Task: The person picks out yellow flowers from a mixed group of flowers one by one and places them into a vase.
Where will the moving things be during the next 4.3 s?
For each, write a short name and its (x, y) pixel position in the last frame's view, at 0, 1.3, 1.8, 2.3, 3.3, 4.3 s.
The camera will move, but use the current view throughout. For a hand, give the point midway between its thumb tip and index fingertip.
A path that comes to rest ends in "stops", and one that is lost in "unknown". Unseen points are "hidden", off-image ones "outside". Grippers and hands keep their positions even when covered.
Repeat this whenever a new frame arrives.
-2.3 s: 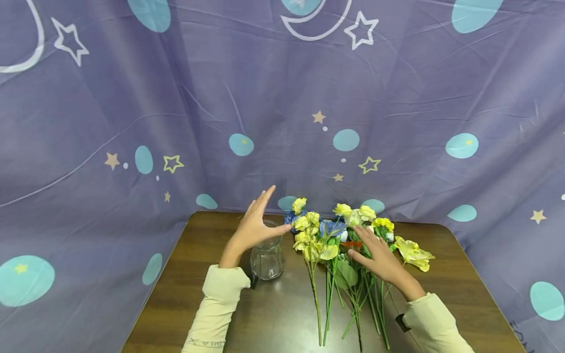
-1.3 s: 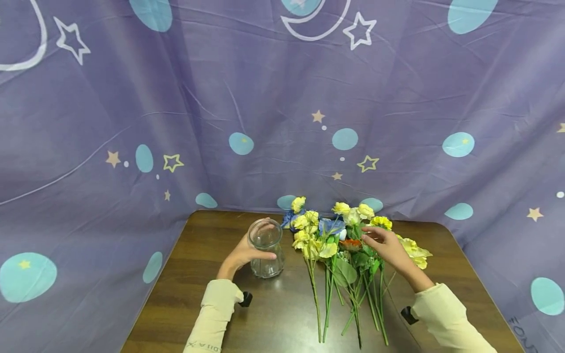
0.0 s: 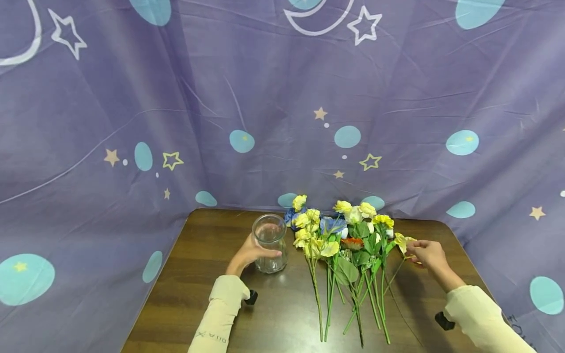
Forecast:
right hand: (402, 248) (396, 271) (392, 274) stops

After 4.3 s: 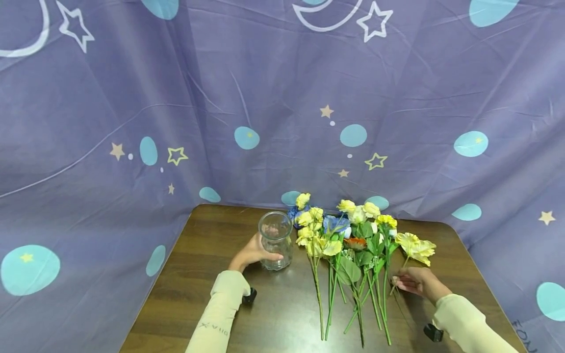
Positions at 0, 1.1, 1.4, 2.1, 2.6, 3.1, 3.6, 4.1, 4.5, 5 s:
large pale yellow flower: (415, 249) (415, 248) (416, 246) (426, 230) (429, 217) (430, 209) (430, 198) (428, 183) (420, 172) (416, 152)
right hand: (390, 275) (390, 272) (390, 272) (399, 261) (403, 250) (403, 243) (400, 231) (395, 217) (389, 208) (385, 191)

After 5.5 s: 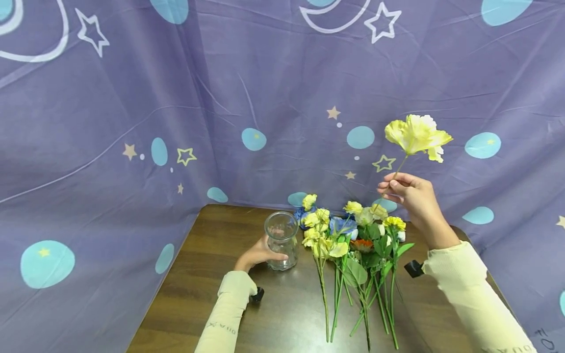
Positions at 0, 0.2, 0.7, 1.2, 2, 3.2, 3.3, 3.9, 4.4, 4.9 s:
large pale yellow flower: (417, 137) (409, 133) (391, 123) (357, 124) (347, 130) (319, 140) (316, 142) (294, 159) (286, 165) (277, 173)
right hand: (380, 180) (373, 176) (358, 169) (334, 170) (320, 173) (292, 180) (290, 182) (277, 196) (274, 203) (270, 210)

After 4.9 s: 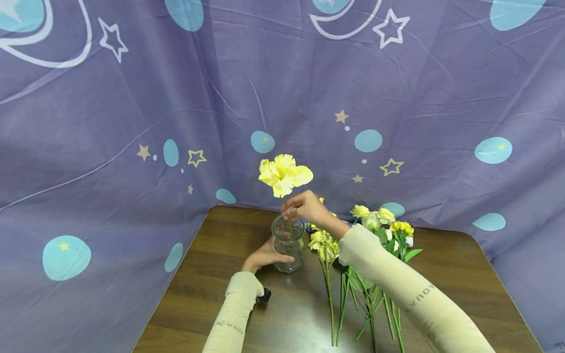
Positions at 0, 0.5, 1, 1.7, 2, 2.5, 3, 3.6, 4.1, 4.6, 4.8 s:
large pale yellow flower: (284, 176) (279, 181) (273, 184) (269, 190) (266, 193) (264, 196) (266, 201) (265, 206) (259, 210) stops
right hand: (277, 212) (276, 217) (274, 219) (275, 222) (273, 225) (273, 229) (273, 233) (279, 237) stops

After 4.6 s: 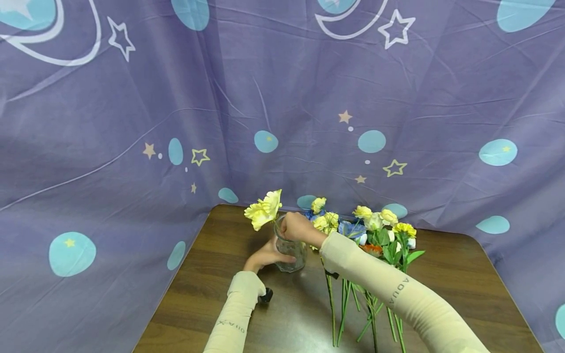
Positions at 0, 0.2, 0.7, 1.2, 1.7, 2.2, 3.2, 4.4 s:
large pale yellow flower: (265, 211) (266, 212) (267, 212) (271, 216) (271, 217) (275, 218) (290, 222) (290, 222)
right hand: (282, 234) (281, 235) (282, 234) (283, 233) (285, 234) (288, 229) (298, 212) (345, 202)

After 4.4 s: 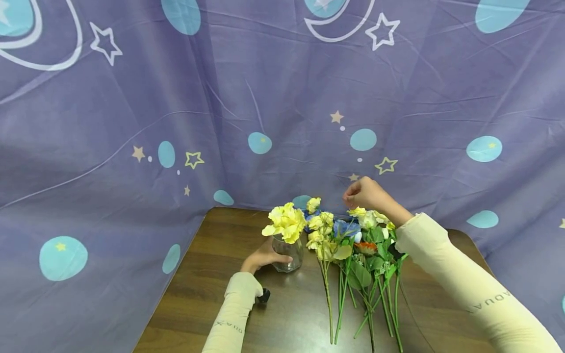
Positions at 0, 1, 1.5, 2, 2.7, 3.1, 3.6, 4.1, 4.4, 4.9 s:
right hand: (338, 200) (377, 216) (388, 240) (397, 253) (394, 269) (391, 273) (389, 273) (386, 274) (389, 274) (395, 276)

